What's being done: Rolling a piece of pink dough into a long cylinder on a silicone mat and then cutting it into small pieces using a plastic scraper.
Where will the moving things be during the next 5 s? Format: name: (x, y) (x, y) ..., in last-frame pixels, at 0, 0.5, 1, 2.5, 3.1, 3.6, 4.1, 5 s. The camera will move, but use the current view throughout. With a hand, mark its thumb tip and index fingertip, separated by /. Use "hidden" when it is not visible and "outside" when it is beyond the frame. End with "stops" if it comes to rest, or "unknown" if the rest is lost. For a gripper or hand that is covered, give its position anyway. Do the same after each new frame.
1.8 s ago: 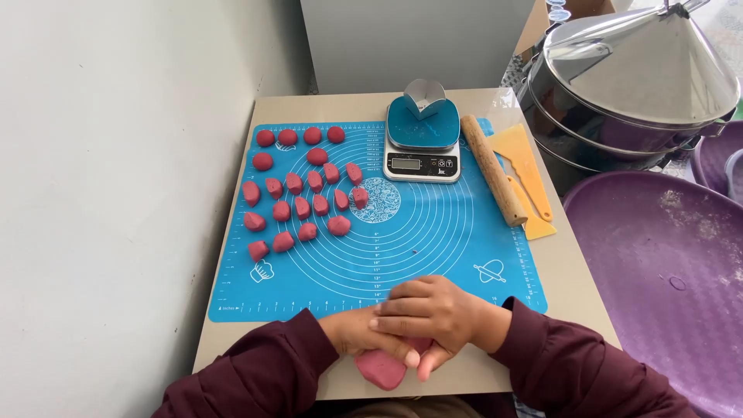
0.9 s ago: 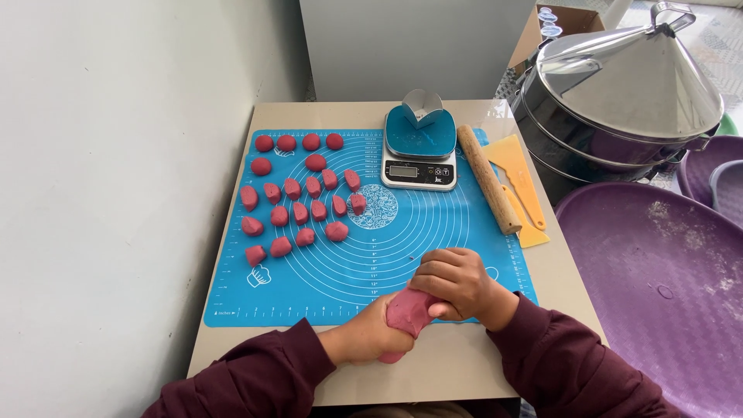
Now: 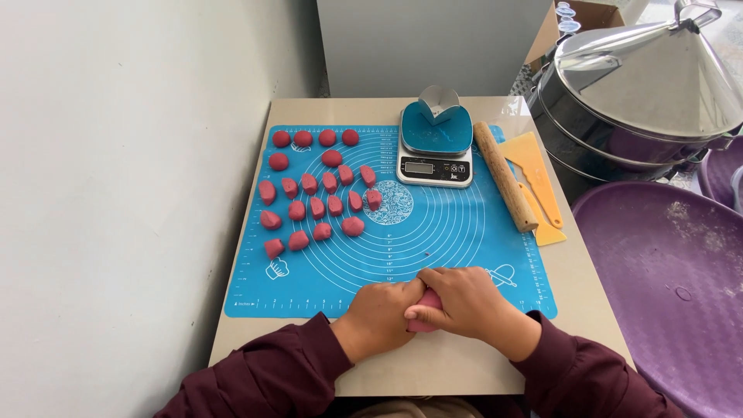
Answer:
large piece of pink dough: (424, 311) (437, 284) (437, 248) (446, 260) (436, 270) (438, 276) (447, 257) (465, 219)
left hand: (425, 307)/(420, 297) (425, 307)/(386, 245) (461, 252)/(454, 238) (389, 236)/(417, 183) (402, 217)/(406, 176) (407, 221)/(410, 175) (448, 249)/(477, 225) (491, 273)/(439, 167)
right hand: (406, 316)/(428, 295) (474, 253)/(453, 262) (468, 212)/(438, 178) (490, 209)/(456, 155) (471, 212)/(443, 164) (488, 234)/(456, 163) (494, 259)/(516, 172) (432, 229)/(430, 223)

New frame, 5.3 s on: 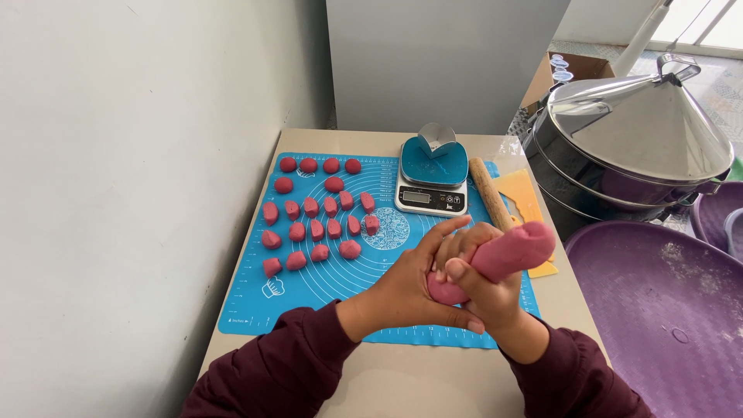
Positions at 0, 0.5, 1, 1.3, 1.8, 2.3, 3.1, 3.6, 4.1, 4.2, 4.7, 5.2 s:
large piece of pink dough: (485, 265) (472, 275) (505, 267) (500, 282) (490, 292) (471, 283) (459, 297) (495, 315) (483, 317) (482, 327) (487, 319) (479, 313)
left hand: (478, 331)/(467, 215) (471, 294)/(466, 269) (481, 339)/(493, 258) (482, 347)/(489, 334) (483, 362)/(486, 315) (488, 325)/(484, 284) (483, 346)/(487, 331) (497, 381)/(507, 322) (502, 364)/(502, 313) (499, 369)/(502, 321) (508, 365)/(504, 316) (490, 359)/(454, 344)
right hand: (440, 261)/(456, 261) (423, 276)/(441, 268) (475, 270)/(488, 260) (473, 286)/(487, 272) (463, 294)/(475, 281) (438, 283)/(449, 268) (452, 304)/(452, 259) (486, 325)/(483, 295) (464, 325)/(468, 299) (465, 335)/(469, 308) (461, 323)/(472, 292) (466, 301)/(466, 259)

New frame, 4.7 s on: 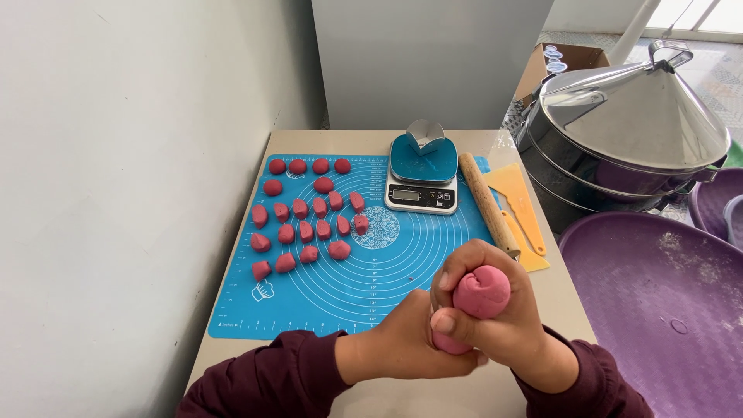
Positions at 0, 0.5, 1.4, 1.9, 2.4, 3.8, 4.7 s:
large piece of pink dough: (466, 316) (458, 309) (402, 283) (404, 329) (406, 369) (399, 314) (412, 345)
left hand: (489, 361)/(487, 311) (473, 355)/(437, 340) (413, 283)/(392, 237) (426, 397)/(396, 305) (396, 395)/(384, 366) (424, 355)/(400, 283) (370, 359)/(376, 333)
right hand: (434, 321)/(447, 289) (441, 298)/(442, 255) (393, 245)/(390, 228) (385, 339)/(389, 288) (418, 389)/(415, 354) (384, 282)/(387, 257) (451, 352)/(447, 329)

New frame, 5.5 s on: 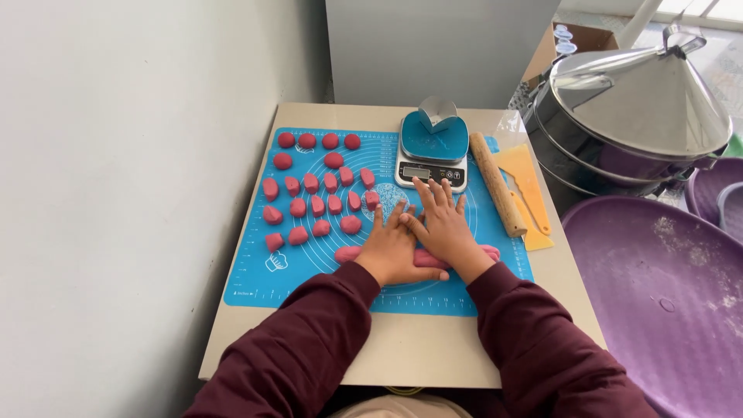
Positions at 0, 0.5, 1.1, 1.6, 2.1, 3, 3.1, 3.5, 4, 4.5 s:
large piece of pink dough: (419, 257) (421, 287) (428, 326) (426, 262) (420, 256) (425, 324) (429, 324) (426, 258) (430, 253) (422, 275)
left hand: (449, 275)/(423, 214) (445, 368)/(433, 283) (379, 332)/(396, 308) (380, 269)/(391, 253) (445, 261)/(420, 209) (407, 346)/(411, 300) (393, 338)/(394, 309) (385, 273)/(388, 252) (444, 247)/(417, 212) (458, 317)/(434, 251)
right hand: (399, 213)/(414, 178) (403, 308)/(416, 241) (467, 338)/(466, 314) (461, 271)/(460, 250) (416, 219)/(421, 193) (458, 340)/(449, 302) (473, 329)/(465, 298) (468, 264)/(465, 244) (424, 205)/(425, 186) (420, 252)/(416, 225)

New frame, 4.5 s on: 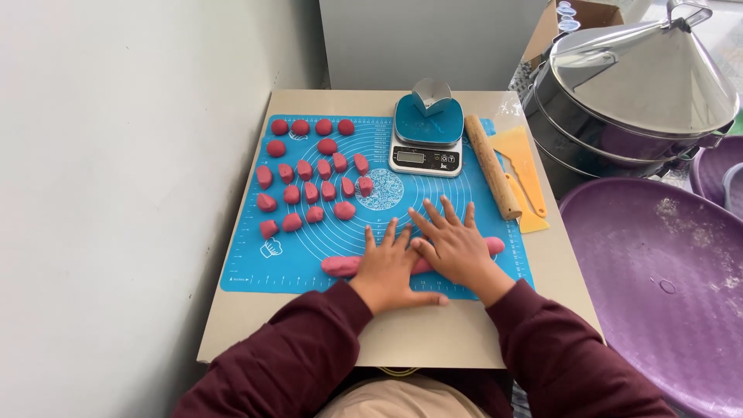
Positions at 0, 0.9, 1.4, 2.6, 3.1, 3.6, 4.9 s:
large piece of pink dough: (414, 261) (421, 317) (420, 327) (418, 342) (422, 344) (417, 266) (421, 331)
left hand: (448, 301)/(426, 237) (442, 359)/(426, 309) (433, 372)/(405, 292) (421, 390)/(409, 314) (369, 356)/(375, 334) (380, 282)/(380, 252) (382, 353)/(385, 305)
right hand: (412, 238)/(409, 212) (437, 328)/(428, 301) (403, 333)/(406, 286) (410, 363)/(407, 316) (475, 342)/(473, 317) (457, 264)/(459, 248) (462, 345)/(461, 309)

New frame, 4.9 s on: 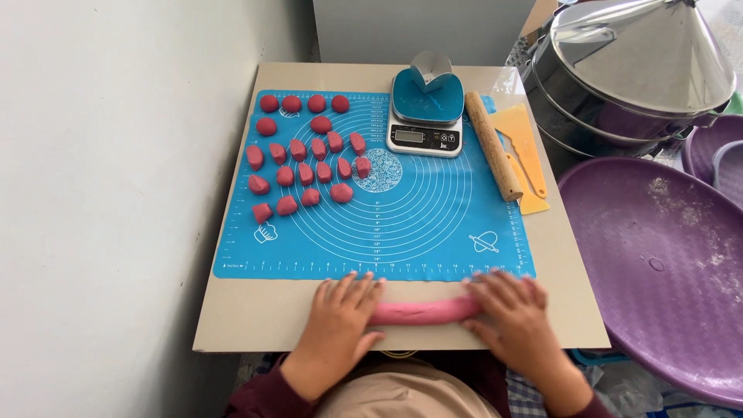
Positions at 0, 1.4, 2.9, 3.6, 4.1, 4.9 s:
large piece of pink dough: (425, 312) (424, 223) stops
small orange plastic scraper: (526, 190) (526, 190) (524, 198) (533, 221) (542, 230) (502, 195)
left hand: (386, 335)/(389, 287) (346, 235)/(356, 207) (349, 240)/(351, 218) (349, 234)/(350, 220) (343, 237)/(349, 220) (343, 241)/(349, 217)
right hand: (466, 324)/(465, 289) (528, 167)/(535, 160) (518, 204)/(533, 214) (525, 228)/(541, 233) (540, 239)/(553, 255) (499, 215)/(498, 169)

